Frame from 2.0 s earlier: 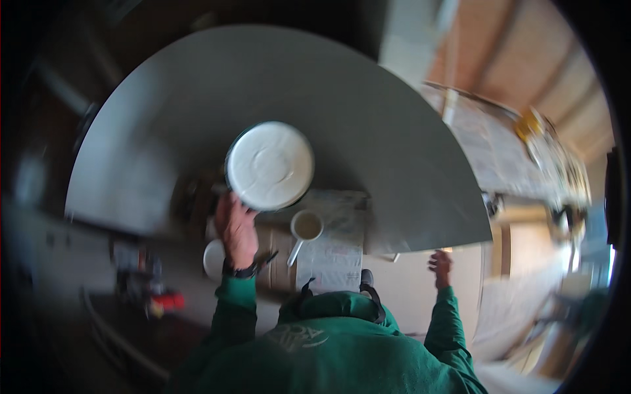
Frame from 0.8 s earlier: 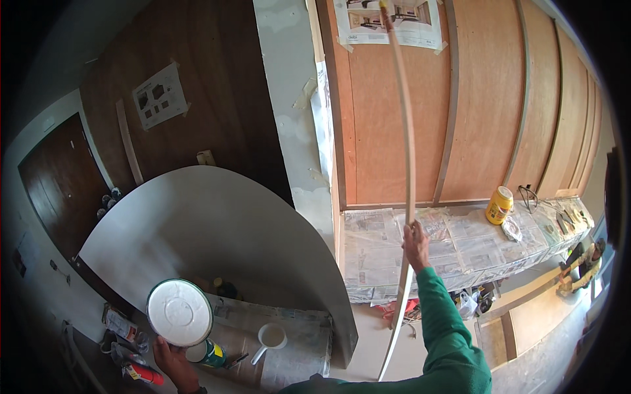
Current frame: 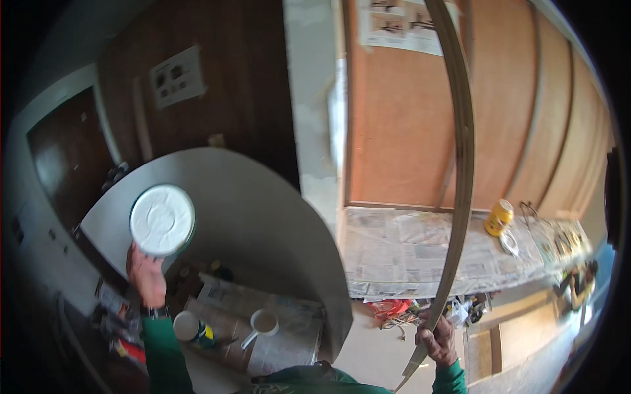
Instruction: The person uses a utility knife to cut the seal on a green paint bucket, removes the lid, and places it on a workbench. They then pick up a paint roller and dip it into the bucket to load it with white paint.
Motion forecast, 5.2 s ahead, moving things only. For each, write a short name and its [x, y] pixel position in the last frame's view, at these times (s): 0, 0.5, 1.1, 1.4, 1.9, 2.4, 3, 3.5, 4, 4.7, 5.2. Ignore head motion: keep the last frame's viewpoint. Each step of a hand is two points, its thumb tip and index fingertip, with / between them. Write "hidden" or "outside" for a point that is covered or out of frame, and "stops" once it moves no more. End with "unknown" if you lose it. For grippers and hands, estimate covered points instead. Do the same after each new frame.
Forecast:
round paint can lid with green rim: [163, 220] [104, 162] [90, 141] [98, 157] [92, 159] [89, 161] [93, 160] [92, 160] [105, 157] [112, 151] [101, 149]
paint roller on long wooden pole: [464, 163] [275, 201] [213, 254] [211, 241] [207, 254] [211, 267] [214, 264] [231, 239] [217, 250] [217, 239] [229, 261]
left hand: [138, 246]/[141, 235] [80, 181]/[85, 174] [65, 154]/[70, 148] [73, 168]/[78, 163] [68, 172]/[72, 166] [67, 173]/[70, 168] [71, 171]/[73, 166] [71, 172]/[74, 167] [80, 167]/[83, 162] [86, 164]/[90, 159] [75, 135]/[80, 134]
right hand: [423, 333]/[423, 318] [371, 354]/[377, 349] [342, 361]/[352, 359] [332, 355]/[344, 353] [332, 362]/[343, 360] [337, 370]/[348, 368] [335, 369]/[347, 367] [338, 366]/[351, 364] [328, 364]/[340, 362] [322, 362]/[333, 361] [344, 367]/[354, 365]

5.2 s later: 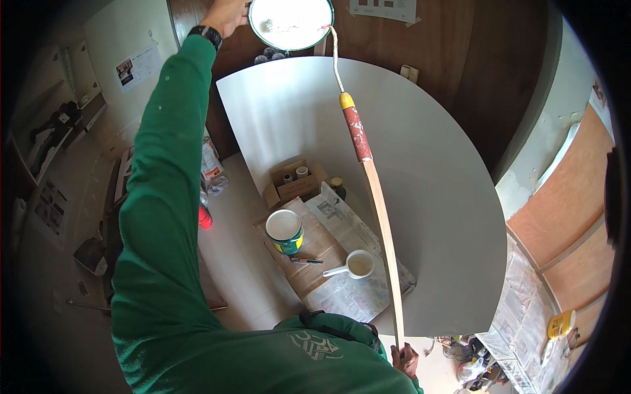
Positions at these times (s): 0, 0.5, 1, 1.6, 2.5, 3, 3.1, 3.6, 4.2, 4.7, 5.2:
round paint can lid with green rim: [291, 19] [292, 16] [295, 40] [298, 22] [320, 17] [320, 18] [312, 10] [301, 4] [296, 1] [307, 6] [313, 14]
paint roller on long wooden pole: [378, 195] [381, 203] [376, 185] [380, 188] [383, 171] [383, 169] [381, 175] [377, 166] [376, 171] [382, 174] [373, 175]
left hand: outside outside [288, 0]/[289, 6] outside [279, 7]/[284, 4] [281, 12]/[284, 9] [275, 7]/[278, 4] [262, 9]/[263, 4] [255, 3]/outside outside [298, 33]/[290, 24]
right hand: [393, 349]/[401, 353] [397, 346]/[404, 347] [396, 336]/[402, 338] [393, 338]/[399, 341] [386, 336]/[393, 342] [385, 335]/[393, 341] [383, 339]/[391, 345] [382, 332]/[391, 337] [383, 335]/[391, 339] [383, 338]/[391, 342] [377, 341]/[386, 346]

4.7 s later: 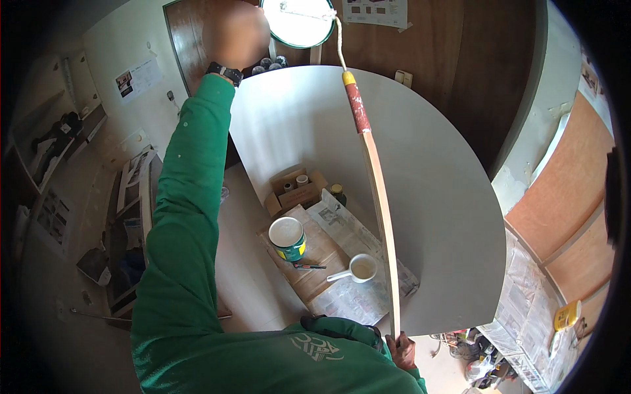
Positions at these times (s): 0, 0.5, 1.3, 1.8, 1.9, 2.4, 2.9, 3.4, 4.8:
round paint can lid with green rim: [298, 17] [304, 25] [300, 20] [286, 14] [290, 17] [283, 17] [264, 7] [262, 10] hidden
paint roller on long wooden pole: [378, 177] [368, 178] [365, 176] [354, 175] [359, 166] [356, 169] [346, 178] [347, 176] [346, 199]
left hand: [259, 10]/[263, 8] [290, 43]/[283, 36] [300, 47]/[290, 31] [295, 43]/[282, 26] [297, 47]/[284, 29] [288, 47]/[275, 24] [277, 31]/[260, 18] [261, 28]/[249, 16] [239, 57]/[239, 57]
right hand: [387, 338]/[395, 342] [381, 341]/[391, 346] [378, 343]/[388, 346] [377, 341]/[386, 344] [378, 337]/[388, 340] [377, 338]/[385, 339] [375, 342]/[382, 342] [376, 338]/[384, 340] [378, 348]/[387, 351]

